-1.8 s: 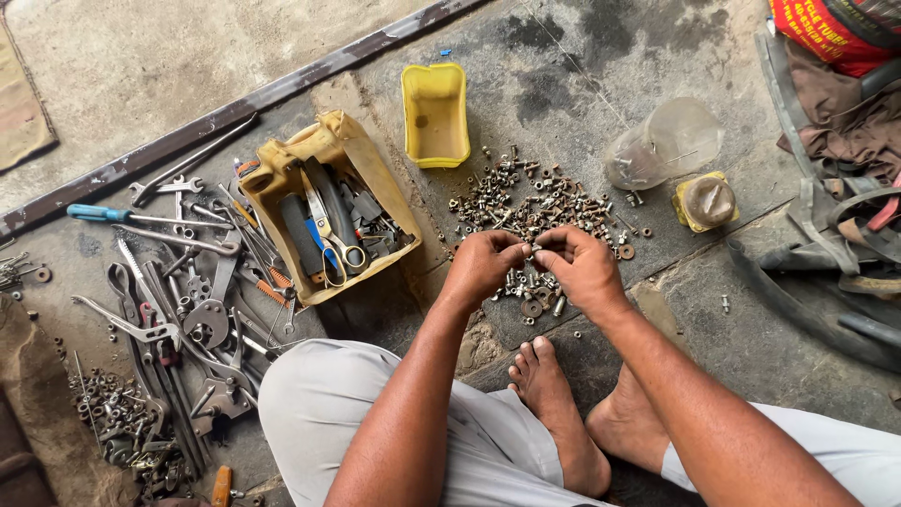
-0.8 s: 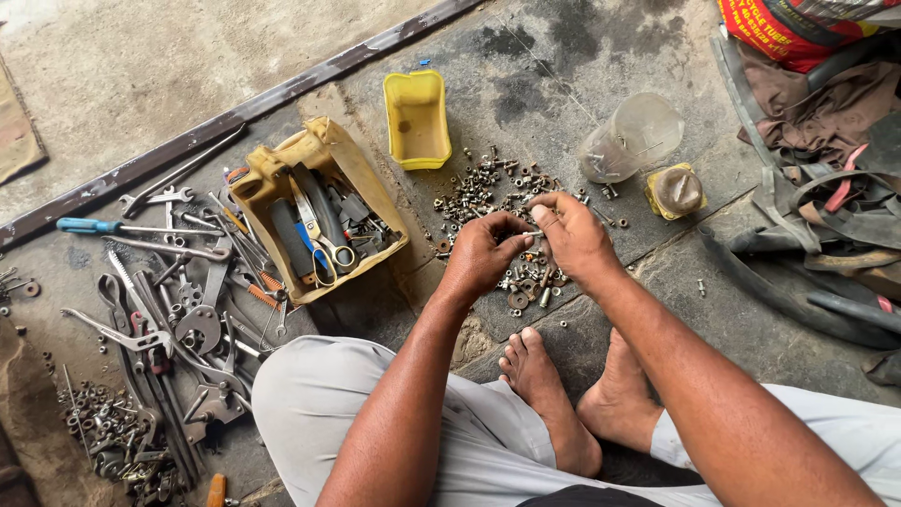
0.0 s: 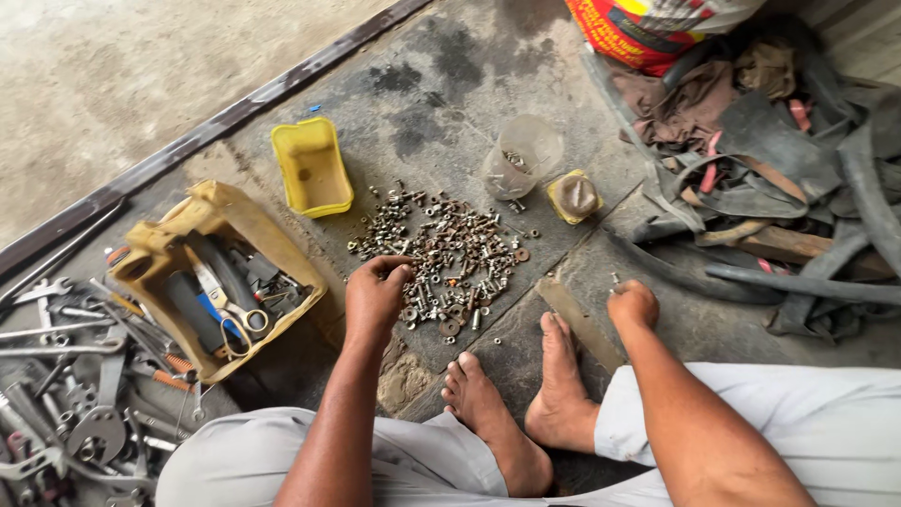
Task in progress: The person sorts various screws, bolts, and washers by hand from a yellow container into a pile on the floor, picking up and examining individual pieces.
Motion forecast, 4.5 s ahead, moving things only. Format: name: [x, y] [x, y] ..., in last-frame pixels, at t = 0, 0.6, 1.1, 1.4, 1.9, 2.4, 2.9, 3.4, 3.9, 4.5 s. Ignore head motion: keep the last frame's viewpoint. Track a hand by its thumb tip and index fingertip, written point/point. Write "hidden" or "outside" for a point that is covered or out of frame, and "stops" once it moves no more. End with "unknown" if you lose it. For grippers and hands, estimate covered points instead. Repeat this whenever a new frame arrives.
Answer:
small silver bolt with nut: [614, 290] [598, 276] stops
left hand: [406, 270]/[411, 263] [374, 245]/[375, 248] [373, 252]/[375, 248] [386, 255]/[389, 253] [398, 249]/[399, 258] [391, 242]/[397, 254] [389, 240]/[394, 254] [411, 259]/[411, 267] [419, 257]/[424, 275] [441, 270]/[438, 279]
right hand: [614, 289]/[619, 287] [464, 261]/[459, 251] [449, 265]/[449, 247] [455, 263]/[461, 255] [455, 241]/[459, 239] [429, 224]/[427, 219] [432, 292]/[444, 284] [433, 260]/[431, 252] [432, 261]/[428, 249] [438, 253]/[429, 252]

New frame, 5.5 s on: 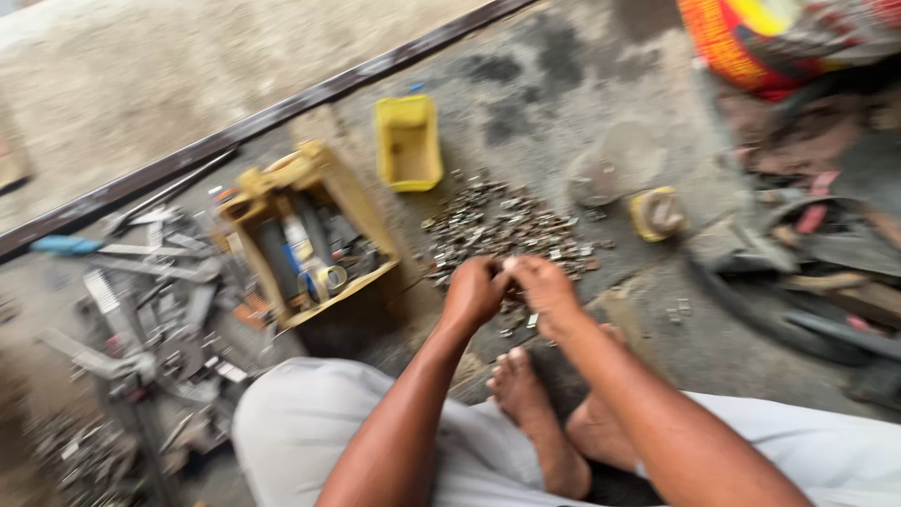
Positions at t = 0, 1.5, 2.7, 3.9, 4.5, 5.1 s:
small silver bolt with nut: [501, 266] [675, 312] stops
left hand: [512, 275]/[505, 282] [451, 234]/[446, 230] [446, 232]/[445, 216] [499, 264]/[498, 264] [502, 259]/[497, 259] [509, 268]/[503, 270]
right hand: [511, 260]/[506, 258] [517, 293]/[511, 279] [485, 293]/[486, 274] [515, 247]/[517, 273] [508, 248]/[499, 232] [512, 247]/[505, 249]

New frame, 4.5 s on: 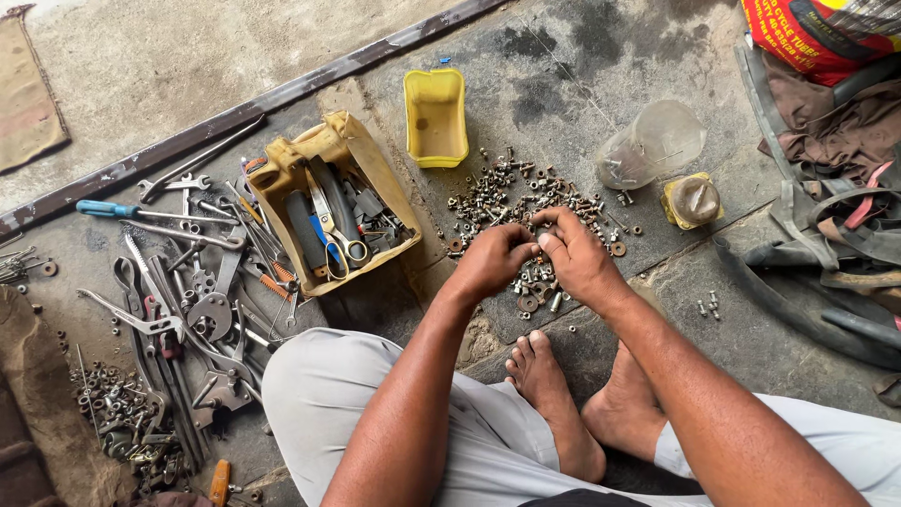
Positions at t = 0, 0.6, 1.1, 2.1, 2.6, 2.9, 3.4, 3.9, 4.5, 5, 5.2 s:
small silver bolt with nut: [538, 239] [541, 242] [553, 243] [639, 253] [701, 306] stops
handful of small metal nuts: hidden hidden hidden hidden [512, 268] [507, 265] [419, 221] [422, 214] [406, 192] hidden hidden
left hand: [537, 248]/[532, 247] [544, 257]/[537, 259] [544, 254]/[539, 246] [521, 249]/[534, 241] [520, 247]/[527, 241] [516, 238]/[530, 238] [416, 185]/[410, 187] [415, 178]/[416, 182] [427, 182]/[423, 181] [480, 213]/[477, 212] [497, 222]/[494, 220]
right hand: [545, 237]/[537, 221] [548, 237]/[540, 238] [573, 238]/[561, 233] [648, 254]/[649, 244] [703, 311]/[707, 299] [632, 258]/[635, 248] [513, 244]/[510, 224] [521, 243]/[504, 223] [461, 207]/[466, 217] [498, 213]/[493, 201] [515, 220]/[510, 206]

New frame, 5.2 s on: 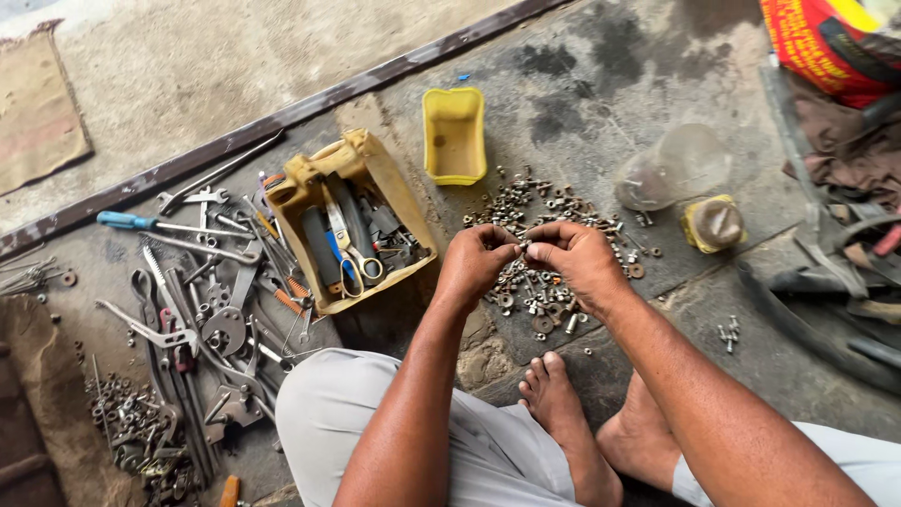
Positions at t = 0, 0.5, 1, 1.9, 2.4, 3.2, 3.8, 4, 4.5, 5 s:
small silver bolt with nut: [522, 248] [559, 277] [566, 282] [586, 277] [581, 277] [588, 274] [580, 272] [582, 275] [582, 274] [650, 286]
left hand: [516, 250]/[514, 248] [550, 274]/[548, 273] [556, 275]/[550, 283] [576, 275]/[567, 273] [576, 275]/[567, 274] [579, 282]/[569, 274] [572, 284]/[563, 273] [575, 282]/[565, 271] [578, 281]/[571, 275] [530, 265]/[529, 262]
right hand: [535, 249]/[529, 234] [562, 274]/[561, 269] [571, 287]/[570, 275] [590, 262]/[577, 257] [588, 271]/[579, 249] [587, 257]/[576, 263] [579, 260]/[569, 256] [575, 266]/[566, 243] [581, 258]/[573, 246] [648, 285]/[646, 278]

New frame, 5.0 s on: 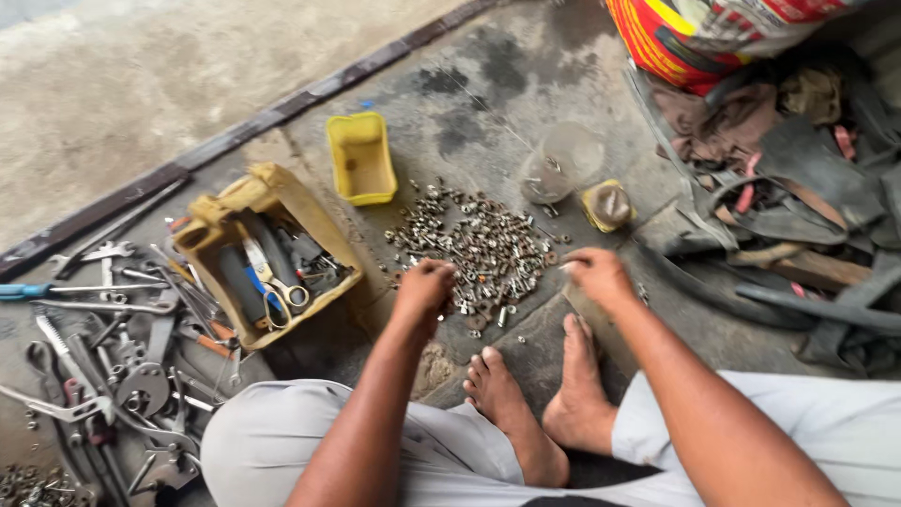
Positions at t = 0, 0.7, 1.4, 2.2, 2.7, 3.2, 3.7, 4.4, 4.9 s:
small silver bolt with nut: [566, 266] [633, 293] hidden hidden hidden hidden hidden hidden hidden
small silver bolt with nut: hidden hidden [428, 194] [465, 247] [498, 253] [496, 259] [625, 277] hidden hidden
small silver bolt with nut: hidden hidden hidden hidden hidden hidden hidden [549, 205] [503, 231]
handful of small metal nuts: hidden [409, 269] [398, 261] hidden hidden hidden [441, 275] [444, 281] [439, 263]
left hand: [455, 266]/[454, 264] [404, 248]/[403, 243] [393, 244]/[395, 236] [462, 250]/[461, 249] [491, 259]/[490, 252] [494, 267]/[491, 259] [443, 264]/[441, 251] [443, 264]/[451, 260] [458, 250]/[452, 238]
right hand: [568, 266]/[566, 260] [528, 248]/[531, 235] [431, 206]/[429, 196] [473, 240]/[482, 250] [503, 240]/[493, 232] [499, 247]/[489, 246] [624, 278]/[625, 268] [553, 208]/[560, 199] [494, 228]/[495, 219]

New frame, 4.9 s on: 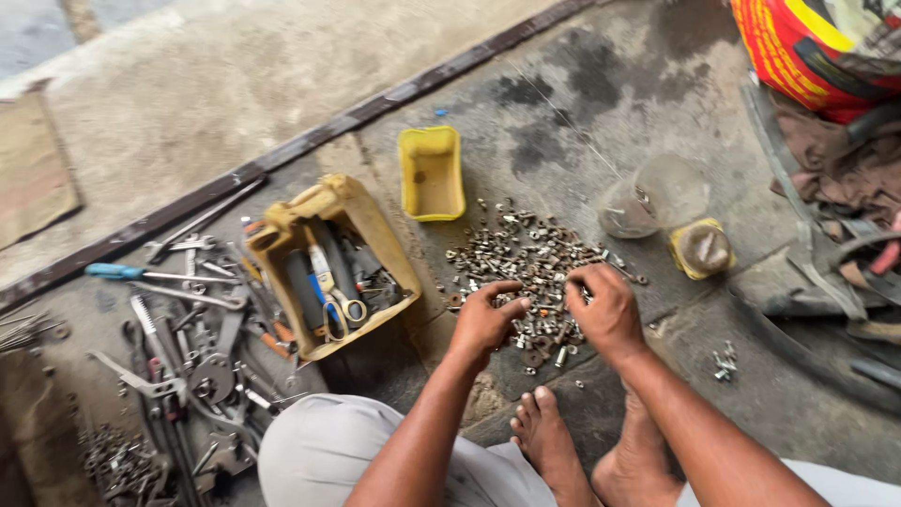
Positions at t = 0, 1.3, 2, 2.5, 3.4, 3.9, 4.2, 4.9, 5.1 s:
small silver bolt with nut: [581, 292] [561, 282] [670, 346] hidden hidden hidden hidden hidden hidden
small silver bolt: hidden hidden hidden hidden [618, 267] [531, 312] [522, 318] hidden hidden
handful of small metal nuts: [507, 313] hidden [511, 331] [511, 328] [505, 324] [512, 330] [509, 334] [477, 303] [469, 304]
left hand: [529, 304]/[524, 288] [557, 286]/[555, 279] [516, 319]/[520, 305] [517, 310]/[513, 298] [511, 307]/[510, 301] [524, 311]/[520, 318] [524, 315]/[516, 327] [488, 286]/[482, 293] [476, 284]/[475, 290]
right hand: [572, 286]/[575, 277] [564, 253]/[562, 233] [689, 337]/[676, 327] [715, 360]/[725, 353] [616, 275]/[619, 261] [542, 311]/[540, 304] [535, 322]/[529, 308] [552, 295]/[541, 269] [515, 276]/[497, 249]

